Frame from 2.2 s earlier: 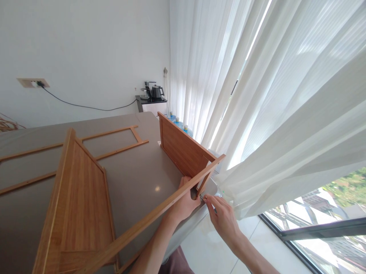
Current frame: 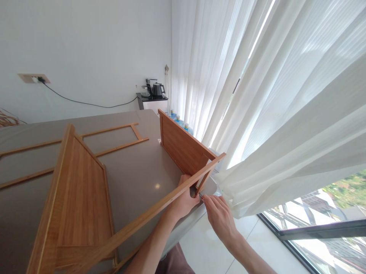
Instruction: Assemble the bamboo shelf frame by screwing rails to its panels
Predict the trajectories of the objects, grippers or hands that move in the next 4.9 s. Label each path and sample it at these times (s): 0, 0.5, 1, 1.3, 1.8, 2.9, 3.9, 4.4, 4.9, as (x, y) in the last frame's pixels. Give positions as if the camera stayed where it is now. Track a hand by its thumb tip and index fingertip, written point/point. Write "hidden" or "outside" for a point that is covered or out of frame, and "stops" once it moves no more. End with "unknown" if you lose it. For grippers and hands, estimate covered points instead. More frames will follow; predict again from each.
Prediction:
right hand: (210, 202)/(202, 201) (211, 204)/(201, 198) (211, 205)/(200, 200) (208, 199)/(202, 198) (206, 189)/(206, 197) (207, 199)/(204, 197) stops

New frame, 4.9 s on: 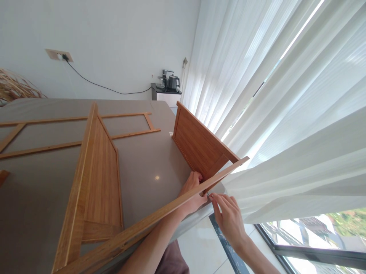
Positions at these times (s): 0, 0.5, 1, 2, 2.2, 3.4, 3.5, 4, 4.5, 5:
right hand: (214, 201)/(210, 198) (219, 193)/(216, 198) (215, 200)/(212, 199) (217, 206)/(207, 199) (217, 206)/(207, 199) (216, 199)/(211, 197) (216, 197)/(212, 196) (219, 195)/(216, 196) (215, 199)/(212, 198) (215, 200)/(212, 198)

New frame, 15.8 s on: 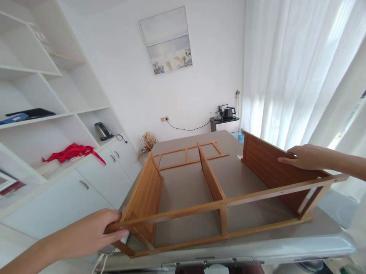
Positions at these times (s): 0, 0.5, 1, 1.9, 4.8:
bamboo shelf frame with three panels: (214, 189) (213, 189) (214, 190) (210, 183) (220, 191)
right hand: (275, 144)/(293, 159) (278, 154)/(299, 166) (280, 155)/(297, 165) (274, 155)/(289, 162) (325, 170)/(345, 187)

